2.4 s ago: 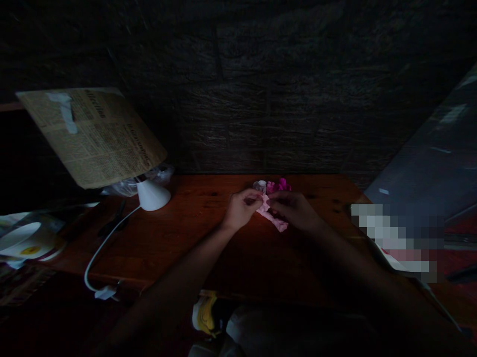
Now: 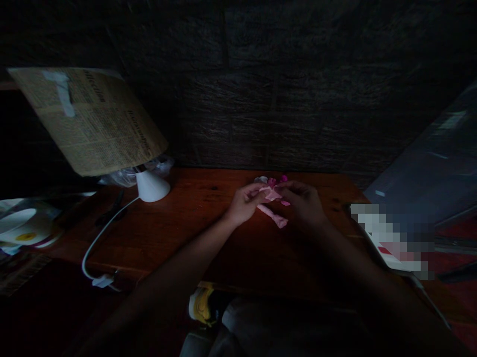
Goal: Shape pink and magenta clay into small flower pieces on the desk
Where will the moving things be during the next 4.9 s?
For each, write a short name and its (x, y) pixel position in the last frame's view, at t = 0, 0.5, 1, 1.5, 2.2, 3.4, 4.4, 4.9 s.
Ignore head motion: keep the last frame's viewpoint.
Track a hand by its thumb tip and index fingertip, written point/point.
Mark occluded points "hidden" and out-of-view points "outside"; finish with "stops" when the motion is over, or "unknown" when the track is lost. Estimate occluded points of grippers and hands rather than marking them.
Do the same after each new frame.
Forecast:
light pink clay piece: (271, 193) (271, 191) (275, 192) (281, 182) (277, 187) (275, 194) (270, 191) hidden
small light pink clay scrap: hidden hidden (263, 188) (254, 179) (254, 214) stops
left hand: (271, 192)/(271, 189) (270, 196)/(268, 195) (270, 193)/(269, 191) (258, 182)/(257, 183) (266, 203)/(255, 211) (273, 205)/(274, 193) (271, 192)/(270, 191) (273, 193)/(271, 206)
right hand: (275, 189)/(274, 189) (270, 198)/(269, 190) (269, 197)/(269, 193) (277, 187)/(276, 182) (282, 184)/(280, 183) (271, 200)/(267, 193) (267, 195)/(269, 204) (269, 199)/(270, 211)

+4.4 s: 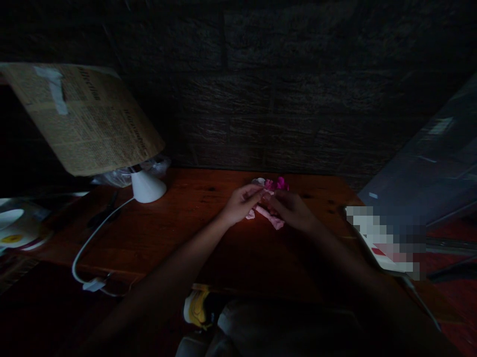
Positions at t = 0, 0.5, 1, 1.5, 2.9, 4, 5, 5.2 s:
left hand: (268, 194)/(267, 192) (270, 194)/(268, 207) (268, 193)/(259, 207) (269, 190)/(260, 212) (264, 189)/(253, 212) (267, 194)/(265, 203) (237, 183)/(247, 198) (230, 182)/(241, 196)
right hand: (265, 197)/(266, 206) (266, 201)/(267, 213) (264, 199)/(265, 214) (263, 200)/(265, 215) (259, 200)/(260, 212) (268, 195)/(265, 204) (318, 241)/(319, 248) (303, 246)/(306, 235)

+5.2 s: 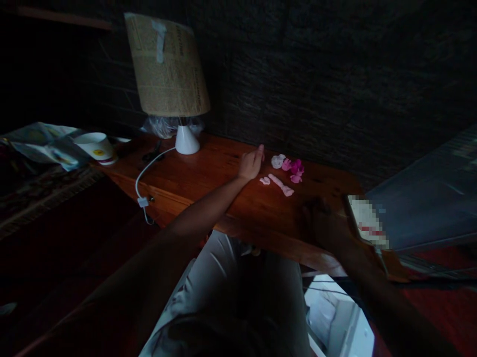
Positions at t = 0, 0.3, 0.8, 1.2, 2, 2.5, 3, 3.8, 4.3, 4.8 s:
left hand: (261, 146)/(264, 163) (255, 145)/(259, 158) (252, 144)/(256, 152) (254, 145)/(255, 148) (258, 147)/(255, 148) (261, 151)/(255, 150) (261, 152)/(255, 153) (258, 150)/(254, 152) (259, 150)/(256, 151) (254, 148)/(253, 149)
right hand: (304, 211)/(309, 206) (302, 198)/(320, 191) unknown

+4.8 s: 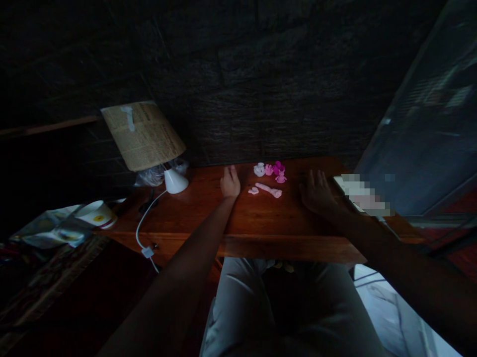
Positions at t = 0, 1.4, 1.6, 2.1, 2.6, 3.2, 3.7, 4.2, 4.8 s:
right hand: (301, 186)/(307, 171) (356, 235)/(315, 216) (357, 242)/(321, 219) (308, 210)/(303, 200) (310, 195)/(303, 182) (322, 223)/(304, 204) (305, 188)/(309, 170) (303, 174)/(316, 159) (337, 232)/(311, 217)

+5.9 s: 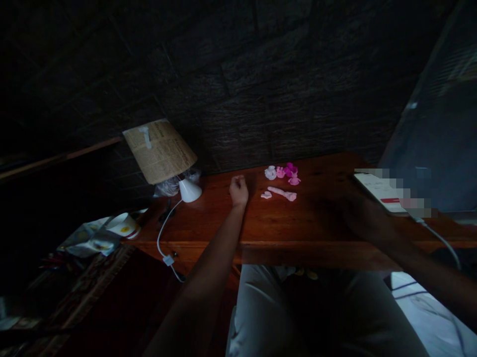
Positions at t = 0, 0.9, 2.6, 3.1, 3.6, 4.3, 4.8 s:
right hand: (338, 198)/(327, 198) (303, 196)/(307, 183) (326, 220)/(327, 205) (317, 215)/(323, 200) (305, 183)/(320, 171) (336, 213)/(327, 215) unknown

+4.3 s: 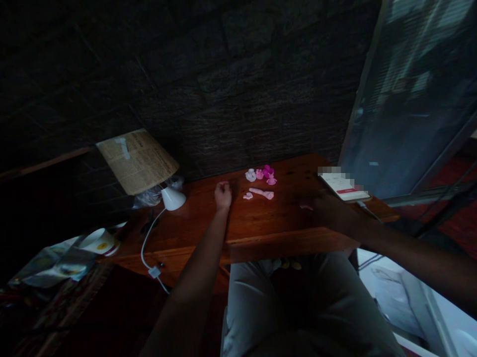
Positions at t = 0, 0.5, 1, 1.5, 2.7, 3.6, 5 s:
light pink clay piece: hidden hidden hidden hidden (280, 180) (259, 169) (258, 176)
left hand: (226, 184)/(228, 183) (227, 183)/(228, 183) (228, 183)/(229, 184) (228, 183)/(230, 183) (270, 187)/(266, 175) (261, 171)/(263, 172) (258, 167)/(259, 180)

